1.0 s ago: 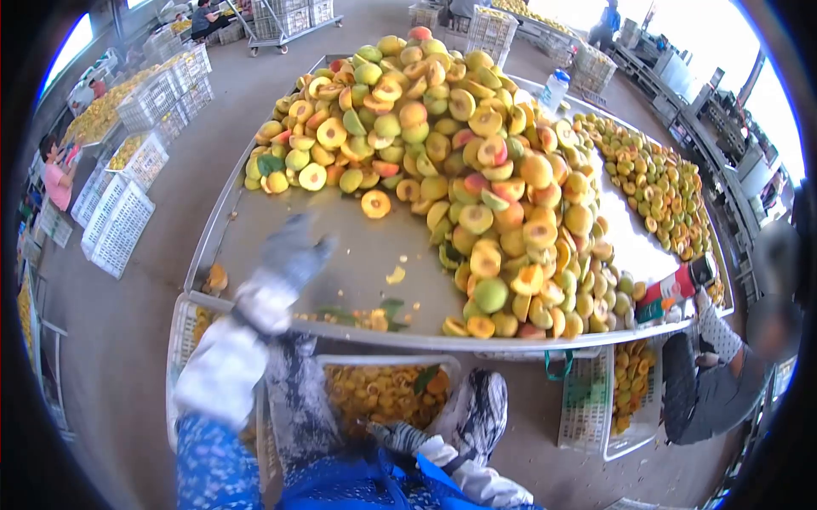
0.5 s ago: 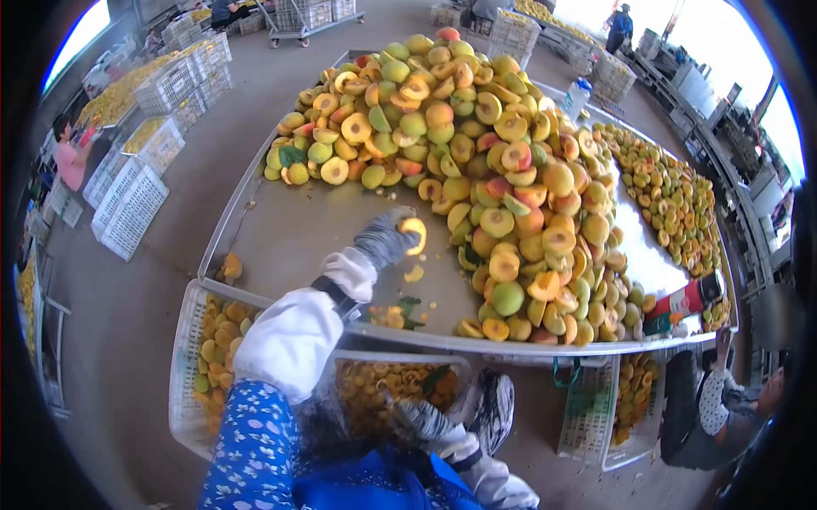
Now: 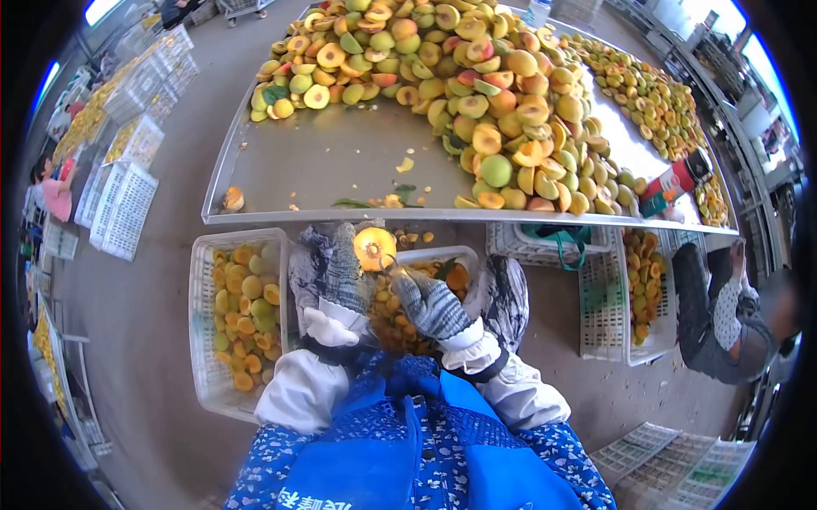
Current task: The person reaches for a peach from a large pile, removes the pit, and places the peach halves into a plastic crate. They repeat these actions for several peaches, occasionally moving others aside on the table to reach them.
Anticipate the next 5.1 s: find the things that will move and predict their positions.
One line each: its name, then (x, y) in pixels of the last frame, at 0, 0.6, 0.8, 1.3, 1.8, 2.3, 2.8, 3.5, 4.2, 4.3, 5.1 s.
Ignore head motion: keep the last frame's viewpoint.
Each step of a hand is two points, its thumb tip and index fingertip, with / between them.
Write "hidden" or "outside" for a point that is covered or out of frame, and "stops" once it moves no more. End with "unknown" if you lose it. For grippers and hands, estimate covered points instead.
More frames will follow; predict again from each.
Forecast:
yellow peach half: (374, 247) (388, 266) (392, 274) (404, 284) (393, 278) (396, 280) (386, 271) (408, 294) (394, 305) (389, 296) hidden
metal pitting tool: (389, 266) (389, 273) (388, 281) (396, 292) (389, 288) (392, 292) (380, 281) hidden hidden hidden hidden
left hand: (344, 306)/(346, 261) (379, 265)/(380, 247) (380, 267)/(384, 257) (396, 279)/(400, 273) (386, 279)/(386, 265) (379, 275)/(380, 258) (359, 278)/(370, 257) (408, 271)/(419, 281) (370, 286)/(371, 267) (376, 285)/(377, 267) (299, 86)/(274, 67)
right hand: (401, 283)/(395, 283) (396, 298)/(389, 277) (394, 298)/(388, 289) (395, 306)/(396, 307) (393, 309)/(388, 286) (408, 289)/(389, 300) (399, 293)/(381, 290) (409, 326)/(396, 310) (389, 322)/(383, 325) (395, 304)/(378, 317) (393, 321)/(391, 322)

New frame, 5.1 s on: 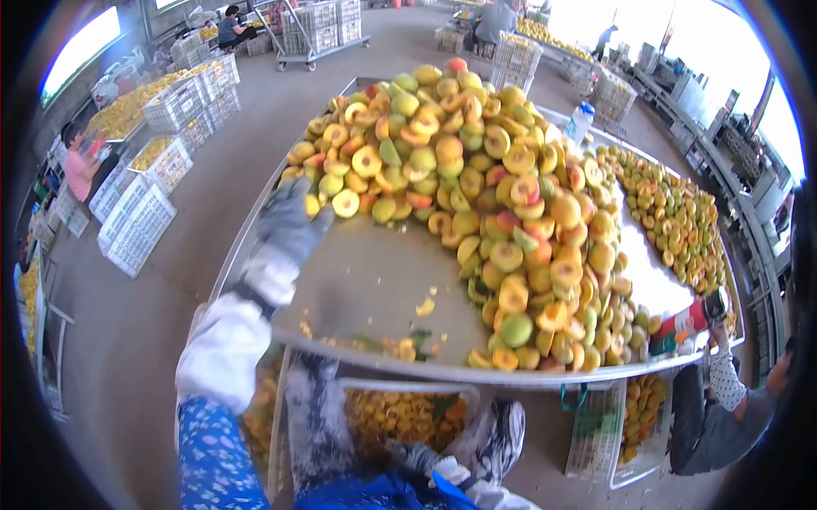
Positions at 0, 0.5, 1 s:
orange-yellow peach half: (366, 161) (376, 166) (345, 323)
green peach half: (384, 209) (382, 207) (353, 270)
left hand: (328, 211)/(303, 178) (377, 177)/(369, 149) (335, 317)/(354, 314)
right hand: (388, 447)/(385, 444) (399, 420)/(399, 419) (402, 442)/(396, 437)

